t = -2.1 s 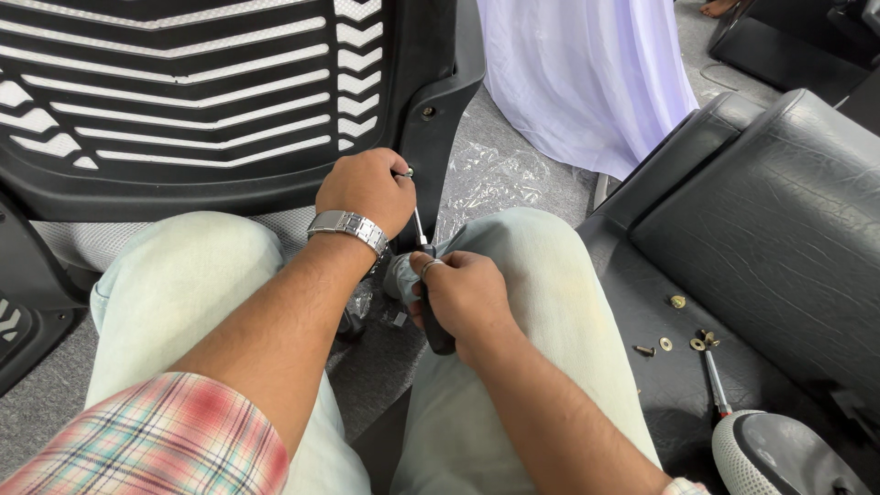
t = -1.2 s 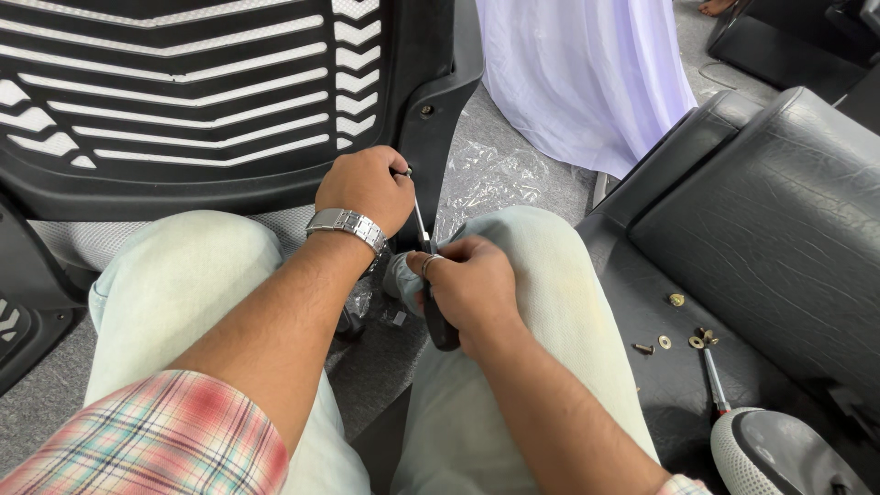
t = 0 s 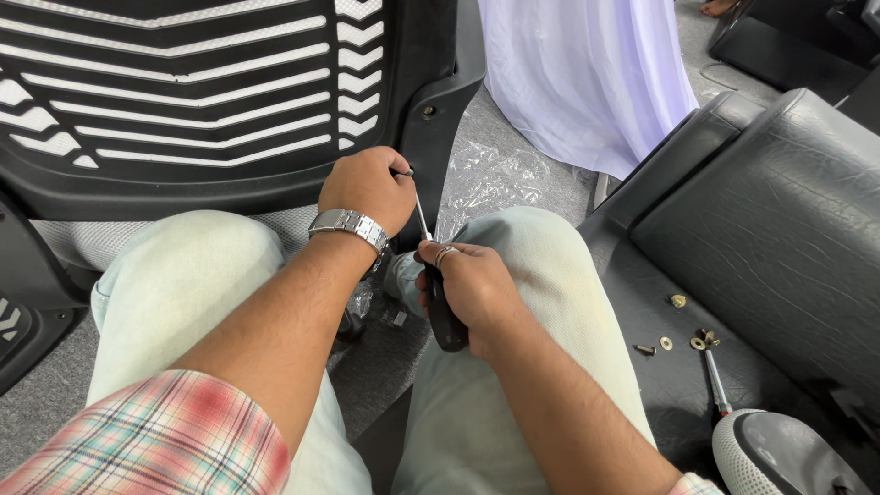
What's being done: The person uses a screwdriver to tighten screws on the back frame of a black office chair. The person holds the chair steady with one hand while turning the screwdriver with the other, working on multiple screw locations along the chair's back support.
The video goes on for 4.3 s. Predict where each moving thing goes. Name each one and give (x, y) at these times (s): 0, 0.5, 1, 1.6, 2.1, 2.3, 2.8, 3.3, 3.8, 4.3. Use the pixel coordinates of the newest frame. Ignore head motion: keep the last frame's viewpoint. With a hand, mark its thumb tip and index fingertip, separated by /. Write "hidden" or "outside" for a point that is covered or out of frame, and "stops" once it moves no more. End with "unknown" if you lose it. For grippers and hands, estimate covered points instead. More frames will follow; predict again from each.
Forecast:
right hand: (425, 242)/(413, 262) (408, 259)/(418, 243) (427, 241)/(417, 268) (437, 241)/(427, 265) (411, 256)/(429, 254) (430, 240)/(428, 260) (435, 259)/(424, 240) (436, 257)/(426, 239) (438, 258)/(424, 252) (438, 258)/(423, 252)

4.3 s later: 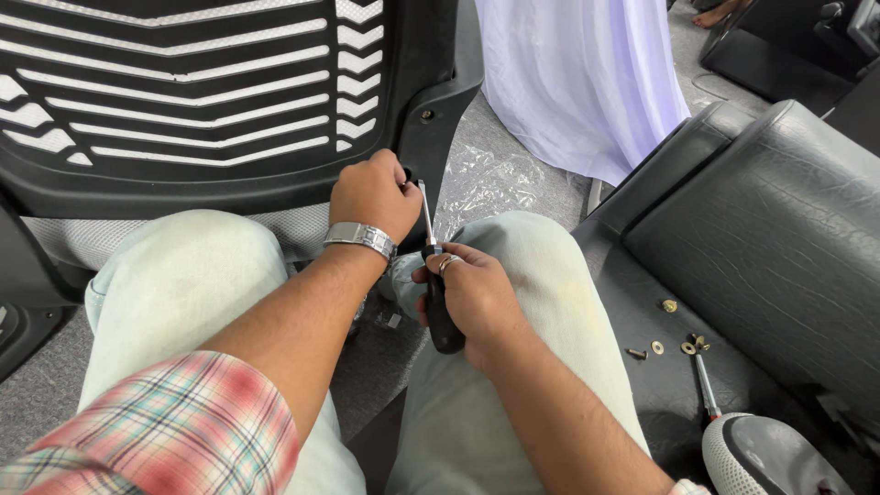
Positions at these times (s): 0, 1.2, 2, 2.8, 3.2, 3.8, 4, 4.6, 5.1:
black-handled screwdriver: (433, 265) (632, 233) (672, 338) (661, 348) (667, 332) (584, 272) (516, 264) (459, 230) (464, 217)
left hand: (407, 184)/(397, 182) (587, 194)/(590, 177) (609, 295)/(600, 304) (632, 337)/(629, 343) (638, 317)/(634, 322) (578, 204)/(594, 224) (508, 192)/(522, 215) (440, 166)/(458, 187) (445, 150)/(465, 165)
right hand: (434, 259)/(420, 254) (614, 204)/(596, 210) (643, 334)/(642, 330) (639, 353)/(646, 350) (639, 332)/(644, 329) (558, 249)/(544, 257) (493, 246)/(480, 248) (459, 243)/(441, 236) (479, 224)/(458, 234)

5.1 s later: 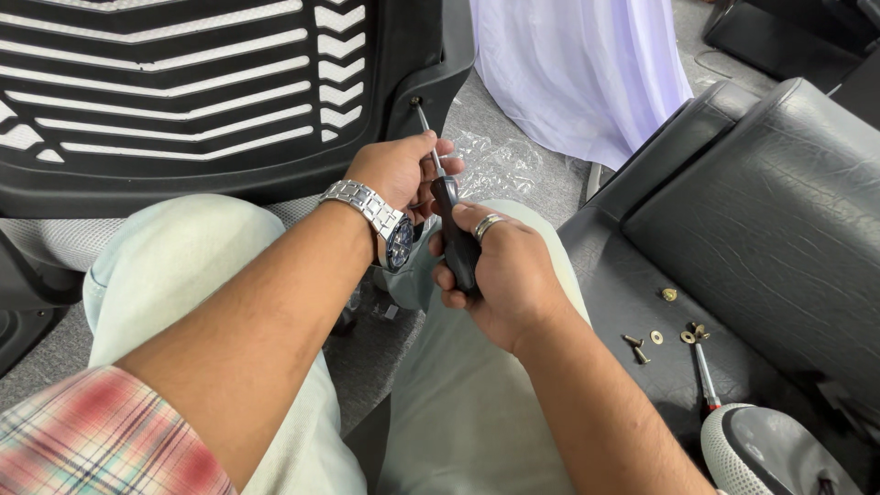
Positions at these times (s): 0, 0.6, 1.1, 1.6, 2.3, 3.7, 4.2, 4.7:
left hand: (430, 132)/(452, 148) (430, 131)/(450, 148) (431, 128)/(450, 145) (432, 125)/(451, 140) (427, 129)/(447, 142) (428, 124)/(451, 136) (428, 123)/(450, 133) (428, 120)/(451, 129)
right hand: (464, 209)/(442, 220) (462, 213)/(440, 219) (476, 206)/(435, 198) (462, 196)/(442, 211) (442, 205)/(435, 237) (464, 188)/(447, 208) (460, 190)/(452, 209) (451, 203)/(444, 224)

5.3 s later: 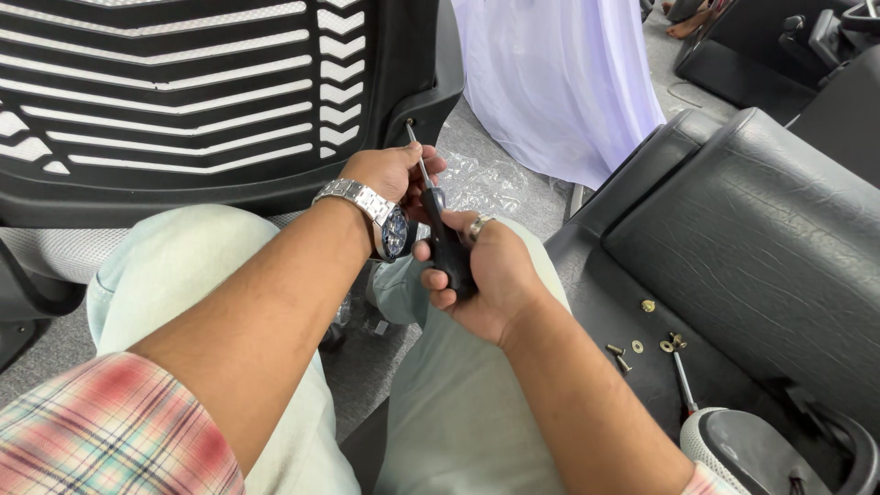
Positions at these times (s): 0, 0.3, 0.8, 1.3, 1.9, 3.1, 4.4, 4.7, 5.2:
right hand: (452, 215)/(431, 227) (437, 225)/(418, 231) (442, 216)/(416, 228) (431, 218)/(440, 236) (453, 210)/(436, 221) (435, 216)/(419, 221) (435, 226)/(440, 203) (434, 222)/(425, 202) (449, 217)/(434, 223)

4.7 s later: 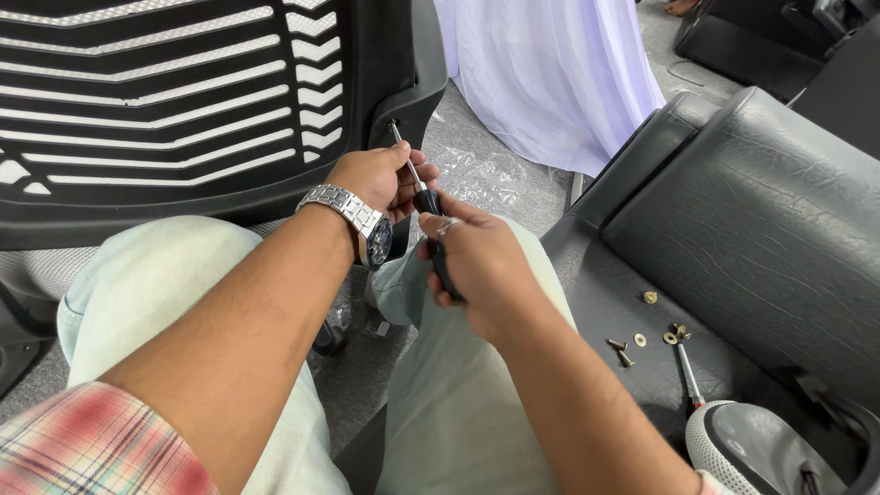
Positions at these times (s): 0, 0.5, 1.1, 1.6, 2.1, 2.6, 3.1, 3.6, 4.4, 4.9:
right hand: (427, 218)/(419, 198) (443, 213)/(428, 219) (450, 201)/(428, 209) (432, 218)/(437, 204) (448, 212)/(419, 225) (450, 203)/(434, 212) (434, 210)/(433, 239) (449, 202)/(431, 209) (438, 202)/(413, 224) (423, 208)/(435, 235)

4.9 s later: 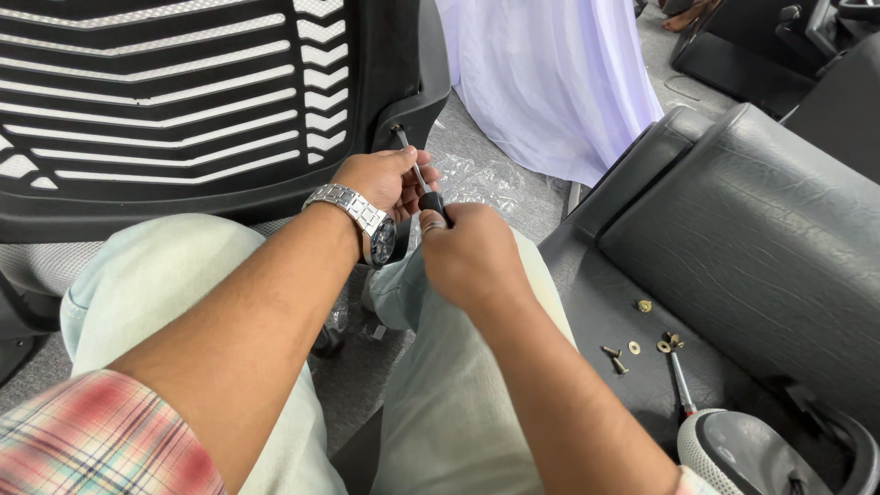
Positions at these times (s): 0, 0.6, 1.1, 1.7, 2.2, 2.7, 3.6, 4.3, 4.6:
black-handled screwdriver: (433, 212) (438, 213) (431, 215) (430, 216) (433, 211) (430, 215) (428, 221) (438, 227) (440, 230)
brass screw: (399, 129) (402, 130) (399, 131) (397, 133) (398, 131) (399, 134) (402, 136) (412, 144) (414, 148)
left hand: (408, 148)/(428, 159) (409, 148)/(428, 160) (407, 141)/(424, 154) (405, 144)/(421, 157) (405, 141)/(424, 154) (401, 146)/(418, 158) (403, 149)/(419, 163) (414, 164)/(431, 177) (414, 169)/(432, 180)
right hand: (425, 213)/(435, 240) (435, 220)/(442, 204) (446, 209)/(421, 217) (446, 208)/(423, 214) (426, 211)/(438, 232) (449, 208)/(423, 215) (447, 217)/(426, 229) (456, 227)/(432, 232) (450, 230)/(430, 238)

